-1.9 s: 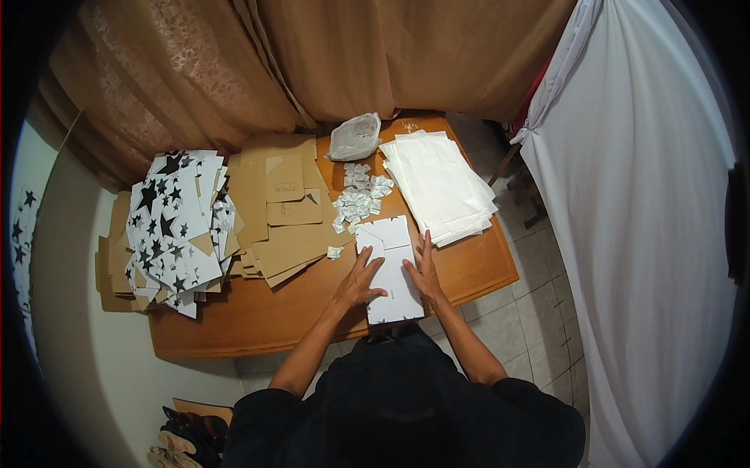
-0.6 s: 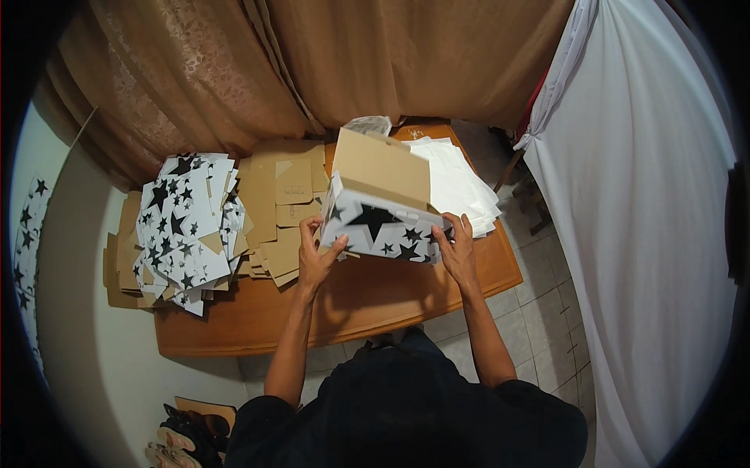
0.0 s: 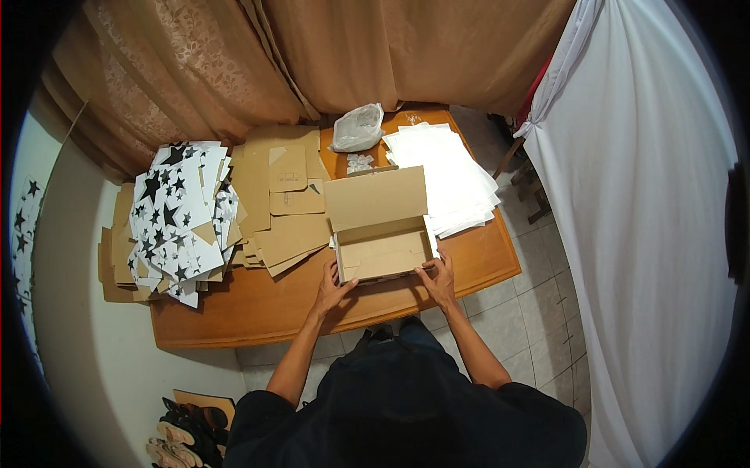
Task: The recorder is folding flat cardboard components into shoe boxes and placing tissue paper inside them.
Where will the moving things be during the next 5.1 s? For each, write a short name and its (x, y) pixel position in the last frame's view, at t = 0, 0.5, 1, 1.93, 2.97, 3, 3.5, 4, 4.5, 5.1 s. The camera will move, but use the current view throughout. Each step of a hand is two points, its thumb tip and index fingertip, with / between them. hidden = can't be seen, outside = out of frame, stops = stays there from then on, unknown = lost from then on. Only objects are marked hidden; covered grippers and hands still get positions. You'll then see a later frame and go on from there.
white shoe box with black stars: (383, 247) (385, 250) (385, 250) (369, 256) (354, 256) stops
white tissue paper sheet: (445, 174) (445, 174) (445, 174) (445, 174) (445, 174) (445, 174) (445, 174) (445, 174) (443, 169) (460, 163)
left hand: (357, 281)/(338, 258) (356, 283)/(342, 267) (351, 279)/(345, 270) (337, 294)/(330, 286) (405, 243)/(391, 225) (414, 239)/(400, 222) (434, 205)/(417, 199) (420, 197)/(406, 193) (422, 198)/(410, 192) (418, 151)/(404, 128)
right hand: (416, 270)/(426, 268) (416, 271)/(437, 248) (420, 266)/(437, 249) (407, 275)/(422, 254) (440, 243)/(458, 223) (445, 240)/(463, 220) (468, 206)/(478, 193) (461, 190)/(468, 178) (469, 188)/(472, 178) (484, 168)/(481, 164)

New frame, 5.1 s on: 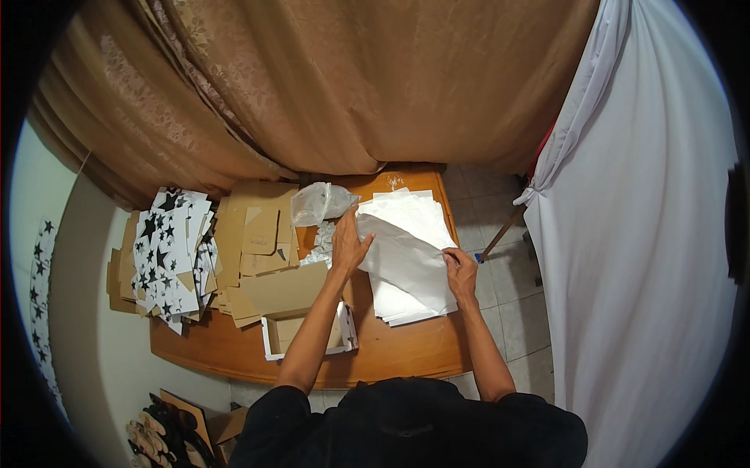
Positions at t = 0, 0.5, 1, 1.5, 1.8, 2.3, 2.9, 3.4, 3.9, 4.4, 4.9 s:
white tissue paper sheet: (407, 259) (395, 261) (344, 281) (302, 324) (305, 330) (312, 326) (308, 328) (317, 329) (324, 329) (326, 329) (302, 334)
left hand: (372, 234)/(357, 208) (360, 269)/(346, 249) (306, 271)/(290, 239) (254, 314)/(260, 310) (263, 330)/(266, 328) (275, 329)/(273, 331) (298, 342)/(294, 328) (309, 342)/(301, 319) (316, 347)/(311, 316) (311, 345)/(312, 314) (273, 322)/(273, 318)
right hand: (447, 257)/(446, 251) (440, 251)/(437, 246) (420, 281)/(412, 278) (358, 317)/(365, 289) (356, 309)/(363, 299) (363, 299)/(370, 290) (325, 341)/(328, 321) (333, 331)/(334, 307) (346, 323)/(344, 307) (347, 326)/(346, 311) (342, 317)/(342, 302)

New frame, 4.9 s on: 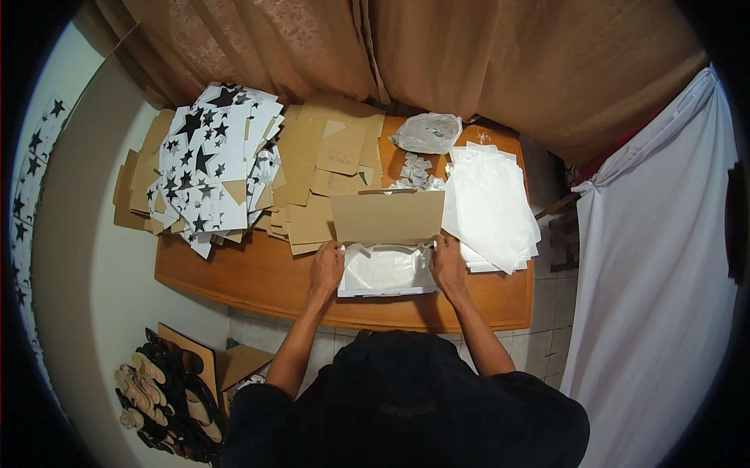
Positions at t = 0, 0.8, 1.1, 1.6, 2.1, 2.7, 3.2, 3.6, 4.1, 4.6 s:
white shoe box with black stars: (387, 257) (324, 279) (322, 279) (318, 277) (318, 277) (318, 277) (318, 277) (318, 277) (318, 277) (333, 273)
white tissue paper sheet: (387, 269) (327, 287) stops
small white silica gel packet: hidden hidden hidden hidden (406, 221) (405, 216) (403, 224) (368, 246) (332, 297) (332, 297)
left hand: (345, 253)/(343, 249) (293, 298)/(287, 290) (290, 296)/(282, 288) (372, 252)/(370, 245) (400, 225)/(397, 221) (402, 220)/(398, 215) (397, 228)/(395, 226) (365, 252)/(362, 250) (312, 292)/(305, 287) (301, 304)/(290, 288)
right hand: (430, 255)/(432, 240) (375, 262)/(376, 254) (374, 261)/(376, 246) (408, 251)/(412, 241) (410, 229)/(414, 220) (411, 221)/(413, 216) (408, 225)/(411, 222) (376, 251)/(376, 248) (344, 278)/(339, 270) (383, 260)/(377, 251)

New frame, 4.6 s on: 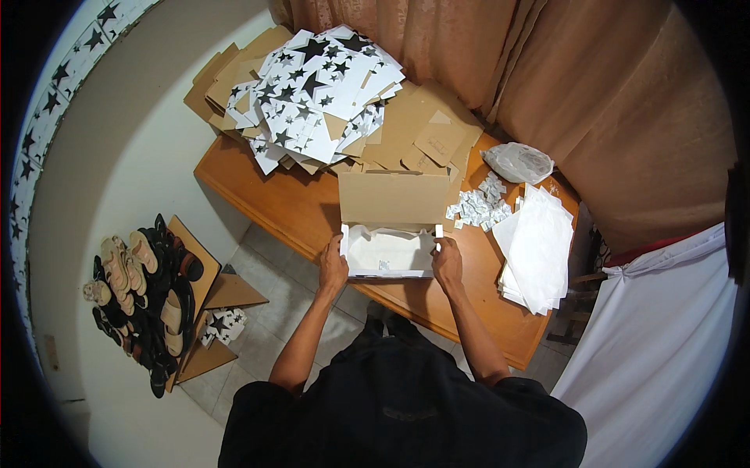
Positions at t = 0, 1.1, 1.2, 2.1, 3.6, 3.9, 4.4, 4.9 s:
left hand: (342, 258)/(339, 238) (383, 233)/(386, 221) (380, 250)/(384, 237) (376, 281)/(387, 273) (369, 279)/(376, 267) (375, 284)/(380, 275) stops
right hand: (438, 252)/(436, 241) (422, 231)/(421, 221) (421, 248)/(419, 237) (411, 283)/(409, 278) (402, 288)/(401, 278) stops

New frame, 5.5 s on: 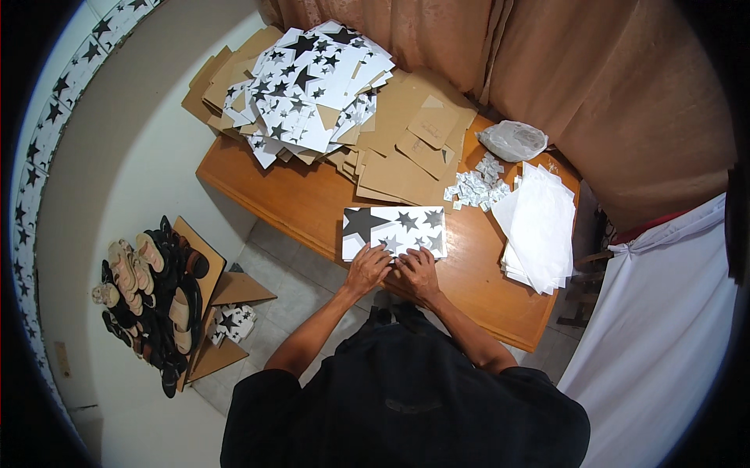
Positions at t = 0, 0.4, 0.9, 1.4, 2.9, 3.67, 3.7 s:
white shoe box with black stars: (394, 233) (395, 232) (395, 233) (395, 233) (375, 274) outside outside
left hand: (388, 268)/(390, 260) (389, 264)/(389, 258) (390, 266)/(388, 258) (391, 263)/(388, 257) (384, 312)/(352, 305) outside outside
right hand: (401, 273)/(397, 260) (400, 271)/(399, 258) (400, 270)/(399, 260) (405, 262)/(403, 254) (417, 275)/(407, 250) outside outside

